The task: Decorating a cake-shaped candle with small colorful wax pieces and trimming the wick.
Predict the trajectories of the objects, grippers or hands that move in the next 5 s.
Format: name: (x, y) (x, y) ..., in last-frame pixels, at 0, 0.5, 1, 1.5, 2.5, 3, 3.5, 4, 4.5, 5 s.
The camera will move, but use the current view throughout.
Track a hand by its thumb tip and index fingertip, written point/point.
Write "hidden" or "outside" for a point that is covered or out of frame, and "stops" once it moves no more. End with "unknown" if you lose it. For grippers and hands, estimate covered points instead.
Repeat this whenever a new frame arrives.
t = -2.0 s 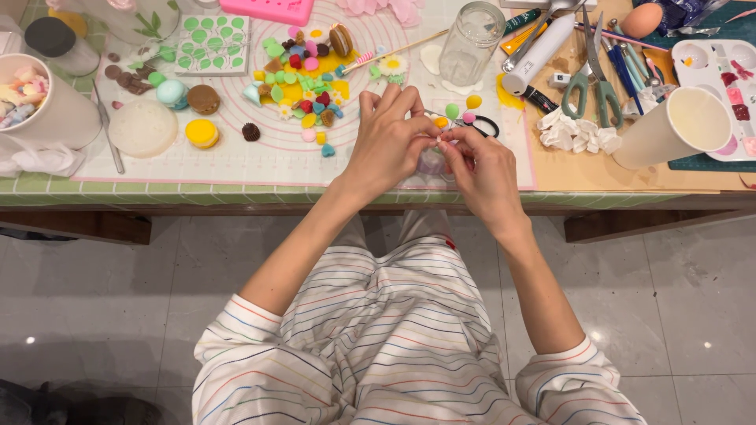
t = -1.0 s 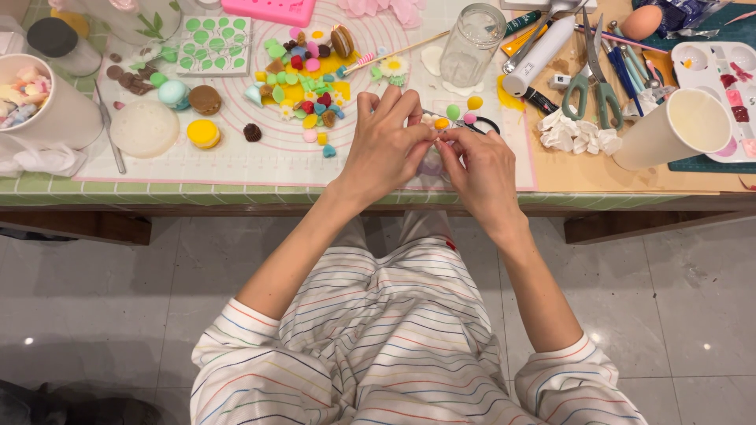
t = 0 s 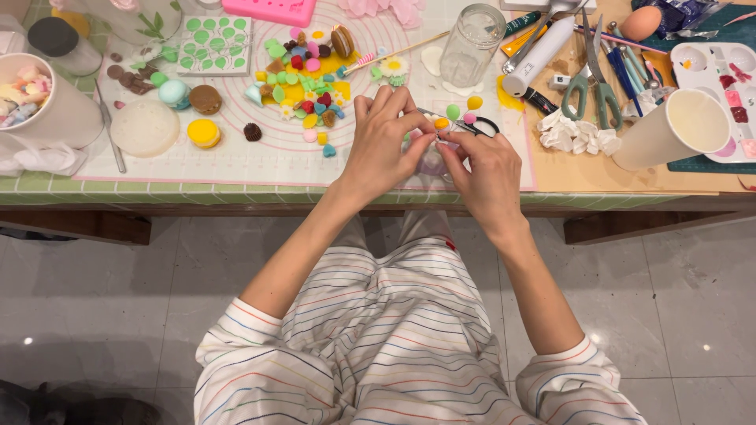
left hand: (431, 141)/(428, 134) (436, 144)/(428, 135) (433, 138)/(428, 135) (441, 141)/(432, 136) (435, 139)/(429, 133) (433, 126)/(422, 124) (434, 138)/(426, 135) (432, 144)/(432, 137) (429, 135)/(426, 129) (436, 140)/(428, 135)

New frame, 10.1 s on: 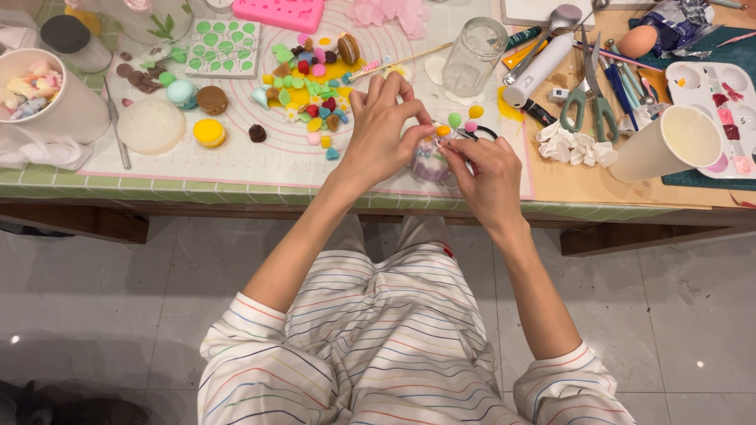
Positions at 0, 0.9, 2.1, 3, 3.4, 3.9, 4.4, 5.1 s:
large green-handled scissors: (588, 90) (588, 90) (588, 90) (588, 90) (588, 90) (588, 90) (589, 88) (630, 71)
tiny white wax flower: (437, 143) hidden (442, 145) (428, 128) (422, 120) hidden hidden hidden
left hand: (432, 134)/(425, 129) (432, 146)/(431, 140) (437, 146)/(432, 140) (426, 145)/(428, 136) (411, 129)/(415, 121) (414, 142)/(418, 135) (423, 149)/(426, 143) (429, 148)/(431, 141)
right hand: (442, 152)/(446, 146) (441, 152)/(447, 146) (445, 150)/(447, 146) (444, 153)/(446, 145) (480, 146)/(476, 139) (642, 77)/(635, 70) (570, 116)/(615, 104) (599, 108)/(616, 70)

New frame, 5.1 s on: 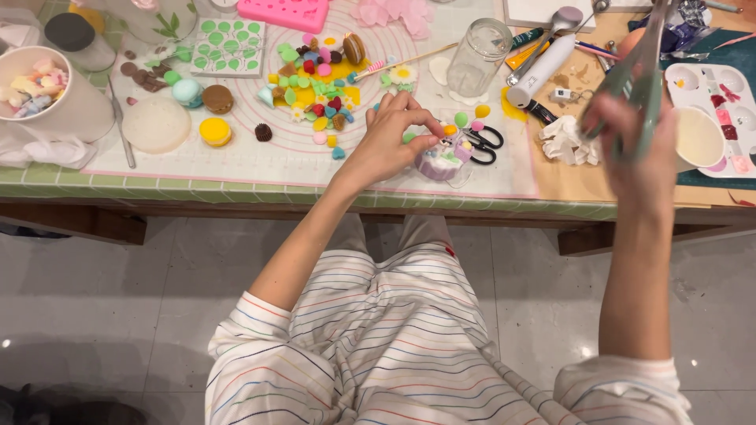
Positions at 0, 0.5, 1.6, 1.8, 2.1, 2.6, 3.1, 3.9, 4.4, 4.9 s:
large green-handled scissors: (638, 73) (474, 246) (452, 212) (448, 208) (448, 206) (447, 206) (447, 201) (450, 199) (450, 204) (546, 182)
left hand: (437, 146)/(438, 139) (436, 146)/(436, 139) (438, 152)/(434, 142) (438, 150)/(434, 142) (440, 152)/(436, 142) (440, 152)/(437, 141) (437, 149)/(433, 139) (435, 146)/(431, 141) (434, 150)/(431, 144) (402, 129)/(409, 119)
right hand: (603, 109)/(619, 73) (468, 274)/(456, 253) (442, 229)/(434, 216) (437, 224)/(431, 213) (439, 221)/(430, 211) (440, 220)/(429, 208) (438, 216)/(429, 206) (436, 210)/(433, 203) (431, 211)/(432, 206) (521, 189)/(543, 164)

